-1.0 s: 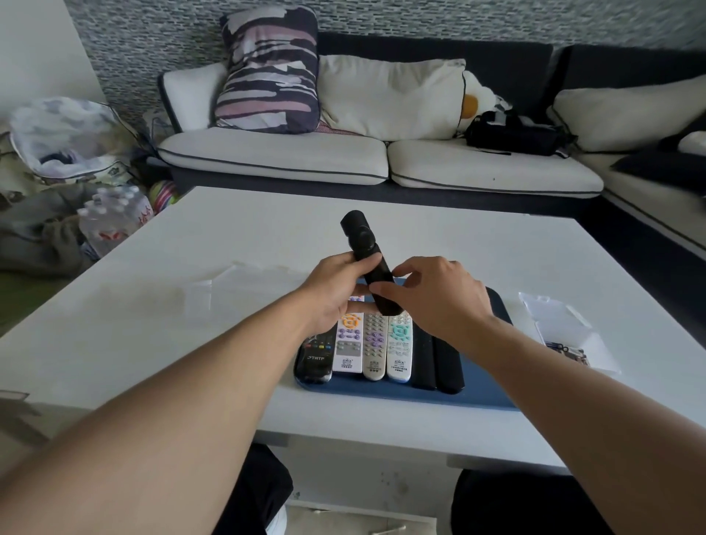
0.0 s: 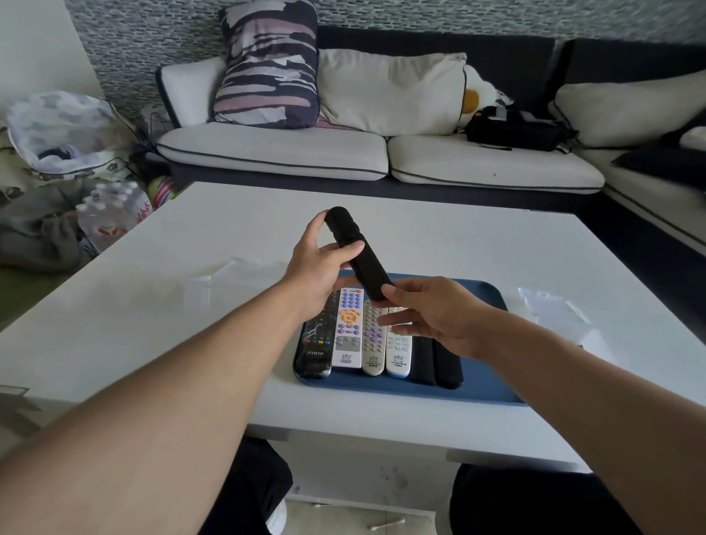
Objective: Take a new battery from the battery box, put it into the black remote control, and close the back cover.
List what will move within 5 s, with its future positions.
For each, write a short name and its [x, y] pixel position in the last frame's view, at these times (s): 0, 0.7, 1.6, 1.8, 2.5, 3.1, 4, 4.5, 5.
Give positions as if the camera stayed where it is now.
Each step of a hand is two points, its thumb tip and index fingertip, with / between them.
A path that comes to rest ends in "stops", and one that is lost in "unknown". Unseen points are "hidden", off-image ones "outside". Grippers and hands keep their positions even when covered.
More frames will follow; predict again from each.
slim black remote control: [360, 255] [357, 252] [484, 339] [480, 354] [469, 335] stops
large clear plastic box: [236, 289] [236, 289] [236, 289] [236, 289] [236, 289] [236, 289] [237, 287] [245, 302] [245, 305]
left hand: [364, 250]/[335, 216] [357, 242]/[338, 222] [422, 335]/[421, 300] [423, 343]/[423, 314] [389, 293]/[392, 278] [262, 313]/[259, 309] [275, 317]/[270, 307] [219, 273]/[222, 276] [221, 301]/[221, 279]
right hand: [383, 287]/[374, 292] [384, 268]/[370, 284] [485, 340]/[492, 348] [472, 372]/[487, 368] [476, 317]/[474, 322] [310, 273]/[322, 255] [294, 241]/[294, 252] [278, 311]/[281, 281] [274, 318]/[271, 304]

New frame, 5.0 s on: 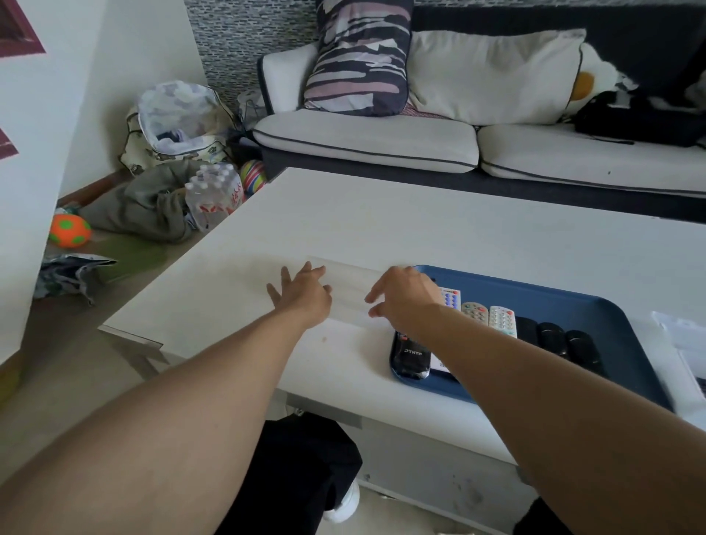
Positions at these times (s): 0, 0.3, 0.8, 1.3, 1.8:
small translucent battery box: [686, 364] [686, 364] [686, 364] outside outside
left hand: [320, 287]/[320, 265] [356, 262]/[353, 242] [644, 332]/[622, 304] outside/[644, 302] outside/[689, 348]
right hand: [373, 311]/[370, 296] [415, 287]/[401, 276] outside outside outside

